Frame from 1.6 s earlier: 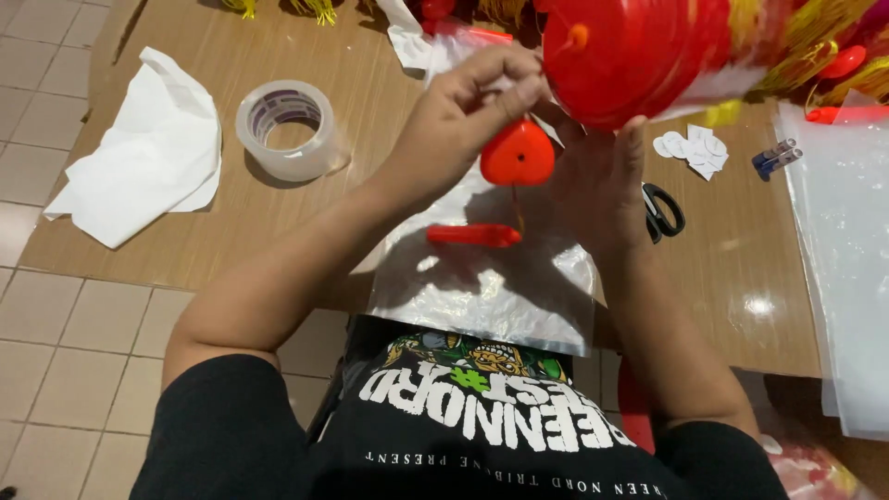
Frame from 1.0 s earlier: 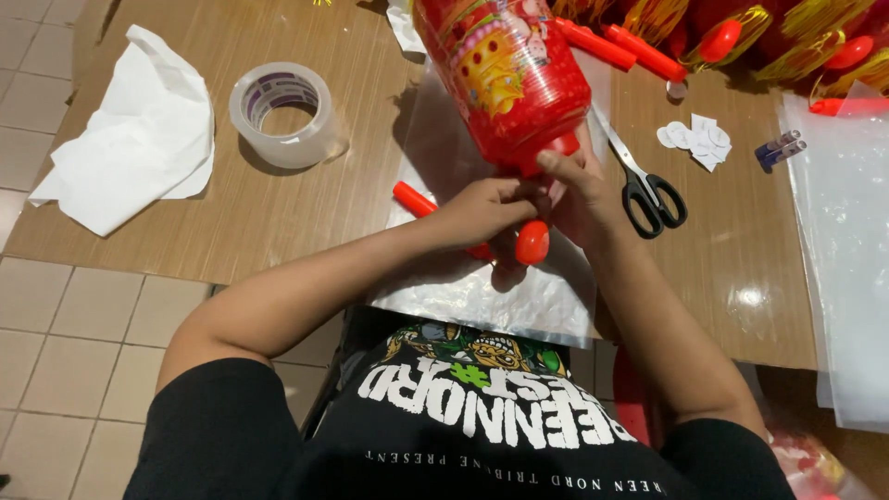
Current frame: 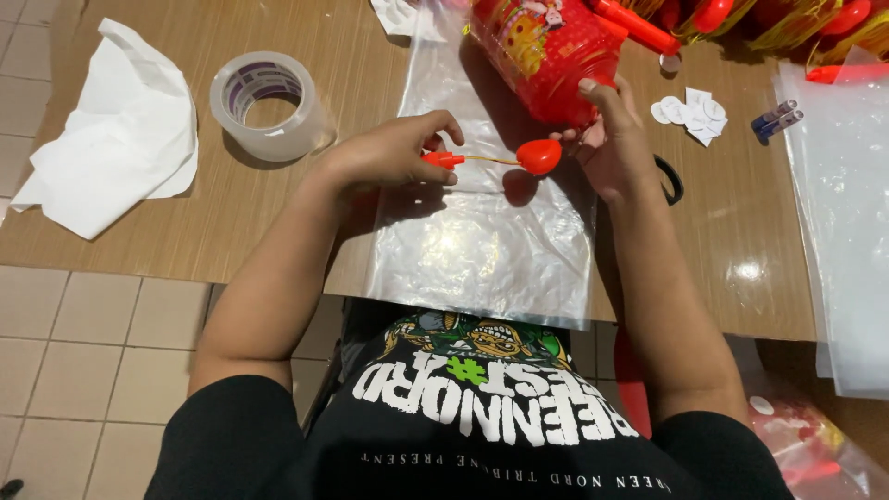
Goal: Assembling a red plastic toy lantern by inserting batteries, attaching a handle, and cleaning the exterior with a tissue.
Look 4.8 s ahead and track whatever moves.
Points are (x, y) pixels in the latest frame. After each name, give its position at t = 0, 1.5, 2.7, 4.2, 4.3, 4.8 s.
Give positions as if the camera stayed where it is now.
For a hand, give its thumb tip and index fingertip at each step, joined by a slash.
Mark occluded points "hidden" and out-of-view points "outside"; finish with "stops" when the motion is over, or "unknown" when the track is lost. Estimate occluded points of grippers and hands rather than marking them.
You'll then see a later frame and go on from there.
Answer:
red plastic toy lantern: (547, 50) (560, 65) stops
red tube lantern handle: (428, 161) (469, 170) (442, 204) (494, 170) (483, 181) (493, 172)
red handle cap on cord: (450, 160) (501, 166) (487, 192) (516, 165) (509, 175) (519, 169)
left hand: (451, 184)/(457, 153) (479, 195)/(484, 150) (498, 224)/(473, 224) (504, 191)/(498, 152) (495, 205)/(486, 186) (510, 194)/(508, 167)
right hand: (582, 86)/(593, 71) (505, 137)/(526, 184) (489, 154)/(515, 196) (525, 128)/(544, 183) (513, 138)/(537, 188) (528, 131)/(544, 185)

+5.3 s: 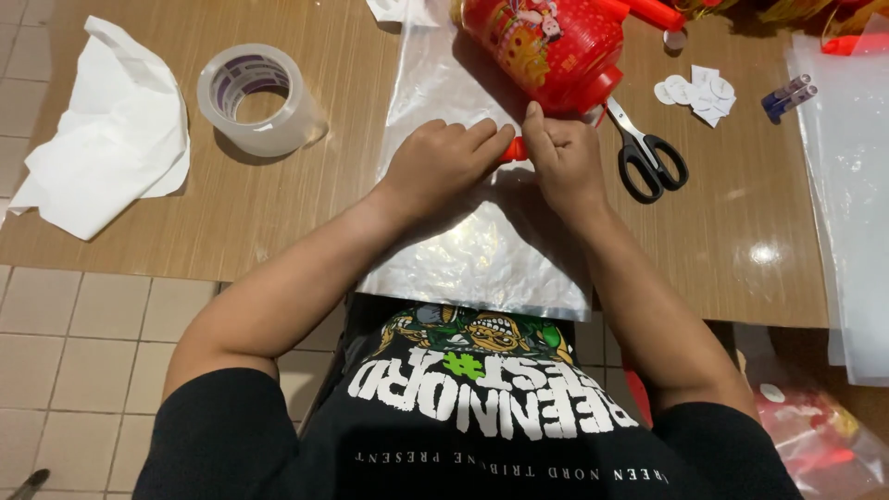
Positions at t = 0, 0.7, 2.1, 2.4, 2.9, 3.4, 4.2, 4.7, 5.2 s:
red tube lantern handle: (508, 151) (493, 163) (428, 118) (451, 118) (492, 134) (476, 133) (469, 138) (481, 133) (481, 130)
red handle cap on cord: (521, 147) (516, 157) (490, 182) (479, 194) stops
blue and silver AA battery: (786, 92) (786, 92) (786, 92) (786, 92) (786, 92) (793, 87) (799, 83) (597, 41) (516, 81)
blue and silver AA battery: (792, 103) (792, 103) (792, 103) (792, 103) (792, 103) (798, 98) (804, 93) (620, 59) (540, 90)
left hand: (494, 165)/(512, 135) (513, 176)/(497, 167) (445, 66)/(462, 87) (466, 85)/(479, 87) (500, 143)/(512, 118) (494, 134)/(500, 108) (491, 132)/(498, 114) (499, 139)/(503, 120) (499, 139)/(508, 115)
right hand: (529, 110)/(546, 169) (520, 118)/(544, 173) (480, 152)/(508, 183) (473, 156)/(491, 171) (490, 161)/(482, 120) (797, 18)/(830, 15) (779, 76)/(788, 92) (584, 51)/(577, 51) (496, 104)/(491, 105)

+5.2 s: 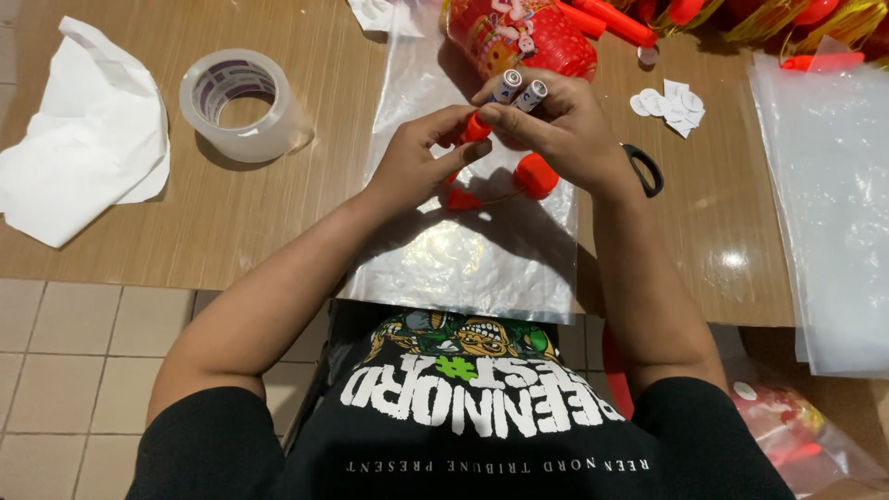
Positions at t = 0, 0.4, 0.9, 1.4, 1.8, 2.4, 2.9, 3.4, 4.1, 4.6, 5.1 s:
red tube lantern handle: (469, 136) (470, 135) (471, 137) (470, 138) (433, 115) (448, 117) (464, 141) (461, 140) (444, 148) (458, 151) (461, 150)
red handle cap on cord: (461, 200) (461, 200) (461, 200) (461, 200) (459, 200) (502, 106) (499, 135) (492, 137) (485, 146) stops
blue and silver AA battery: (529, 96) (529, 101) (534, 94) (483, 123) (431, 61) (469, 90) hidden hidden hidden hidden hidden
left hand: (486, 144)/(495, 121) (486, 145)/(492, 126) (487, 147)/(488, 133) (488, 146)/(491, 127) (444, 89)/(451, 71) (460, 111)/(464, 95) (472, 151)/(480, 122) (470, 151)/(476, 122) (457, 164)/(458, 148) (467, 169)/(443, 158) (467, 167)/(451, 154)
right hand: (484, 110)/(479, 111) (482, 116)/(475, 117) (494, 96)/(488, 68) (482, 93)/(491, 55) (461, 194)/(461, 166) (492, 126)/(513, 105) (495, 150)/(498, 128) (480, 153)/(493, 136) (481, 163)/(484, 148) (477, 159)/(491, 170) (477, 150)/(491, 173)

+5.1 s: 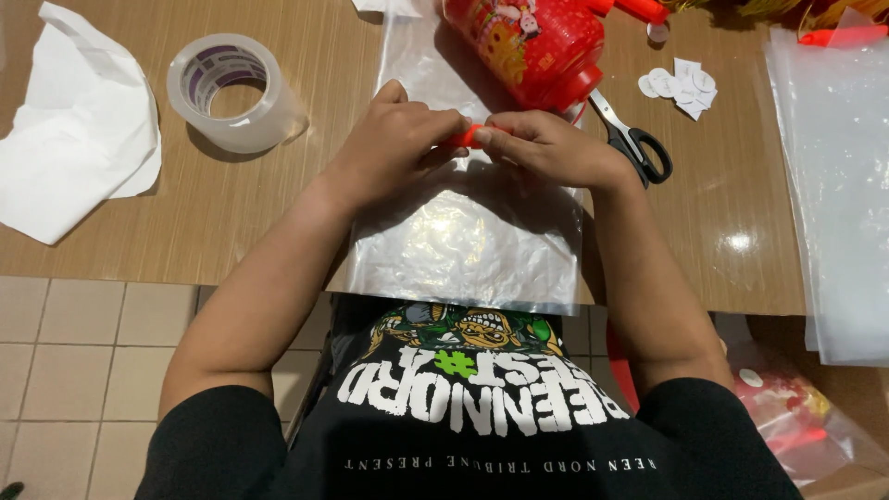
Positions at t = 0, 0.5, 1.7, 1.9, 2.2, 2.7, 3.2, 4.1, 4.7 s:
red tube lantern handle: (458, 137) (462, 135) (441, 84) (439, 81) (442, 78) (439, 80) (442, 82) (441, 76) (444, 85)
red handle cap on cord: (478, 135) (489, 137) (508, 109) (509, 105) stops
left hand: (465, 155)/(449, 142) (477, 158)/(452, 135) (402, 57)/(401, 46) (384, 31)/(385, 53) (396, 48)/(394, 54) (384, 42)/(382, 66) (389, 44)/(389, 68) (397, 58)/(403, 59) (408, 67)/(408, 79)
right hand: (476, 137)/(490, 161) (470, 149)/(492, 155) (484, 116)/(497, 126) (484, 115)/(493, 120) (485, 114)/(503, 123) (481, 112)/(491, 116) (479, 113)/(484, 104) (484, 107)/(494, 104) (483, 113)/(488, 109)

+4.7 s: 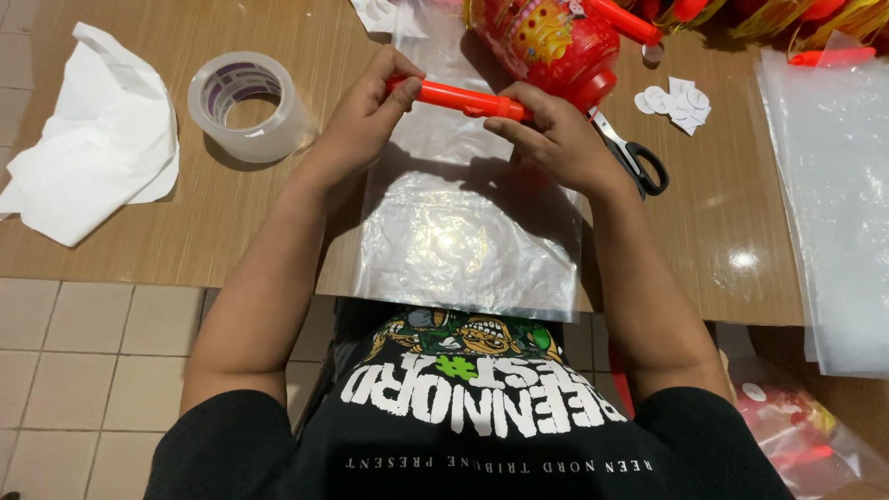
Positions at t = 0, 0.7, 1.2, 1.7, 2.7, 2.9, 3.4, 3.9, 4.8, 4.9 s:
red plastic toy lantern: (545, 44) (545, 44) (545, 44) (545, 44) (545, 44) (545, 44) (545, 44) (545, 44) (465, 67) (456, 55)
red tube lantern handle: (450, 97) (450, 102) (458, 103) (466, 102) (462, 143) (461, 140) (461, 133) (459, 125) (398, 81) (386, 72)
red handle cap on cord: (511, 110) (506, 107) (513, 115) (519, 113) (491, 139) (493, 136) (491, 127) (494, 116) (434, 28) (414, 16)
left hand: (416, 81)/(416, 91) (412, 69)/(398, 102) (415, 84)/(409, 98) (426, 99)/(431, 91) (450, 147)/(444, 158) (452, 145)/(444, 154) (455, 133)/(437, 147) (450, 126)/(440, 139) (394, 72)/(400, 91) (381, 62)/(394, 76)
right hand: (487, 124)/(492, 121) (486, 126)/(489, 108) (494, 124)/(490, 127) (496, 129)/(495, 129) (479, 157)/(471, 132) (477, 154)/(468, 130) (463, 155)/(474, 109) (462, 149)/(481, 96) (473, 128)/(480, 106) (469, 129)/(469, 117)

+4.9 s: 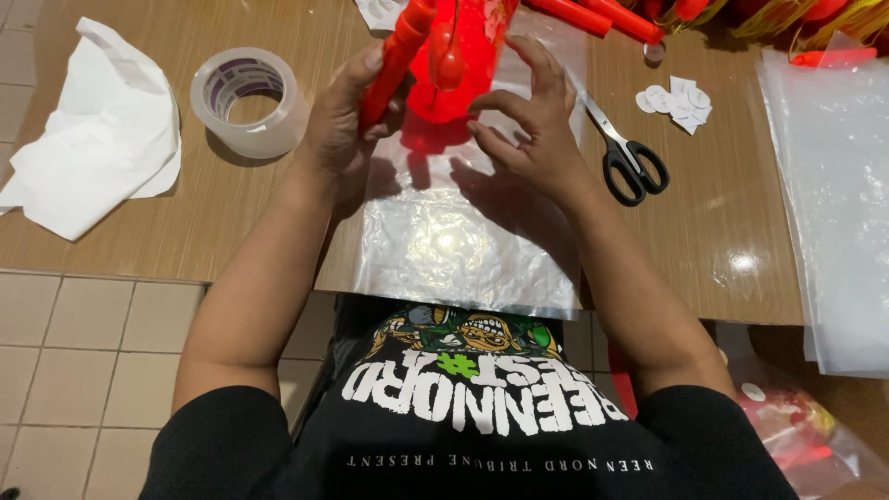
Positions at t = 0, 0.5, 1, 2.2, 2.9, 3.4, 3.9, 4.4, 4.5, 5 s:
red plastic toy lantern: (461, 53) (486, 61) (514, 59) (527, 57) (567, 61) stops
red tube lantern handle: (392, 69) (435, 118) (422, 98) (409, 101) (467, 129) (456, 157) (479, 130) (437, 165) (437, 170) (466, 142)
red handle cap on cord: (420, 14) (479, 94) (465, 51) (441, 45) (506, 114) (507, 129) (518, 120) stops
left hand: (387, 60)/(400, 74) (429, 112)/(425, 121) (414, 81)/(441, 97) (417, 69)/(423, 86) (445, 142)/(448, 135) (479, 188)/(471, 181) (471, 142)/(470, 130) (473, 144)/(466, 152) (474, 145)/(469, 154) (479, 154)/(473, 139)
right hand: (473, 127)/(473, 116) (452, 145)/(479, 65) (485, 108)/(524, 49) (487, 126)/(534, 46) (478, 95)/(496, 148) (475, 111)/(489, 160) (489, 94)/(511, 140) (483, 103)/(500, 153) (482, 103)/(501, 152) (484, 99)/(506, 146)

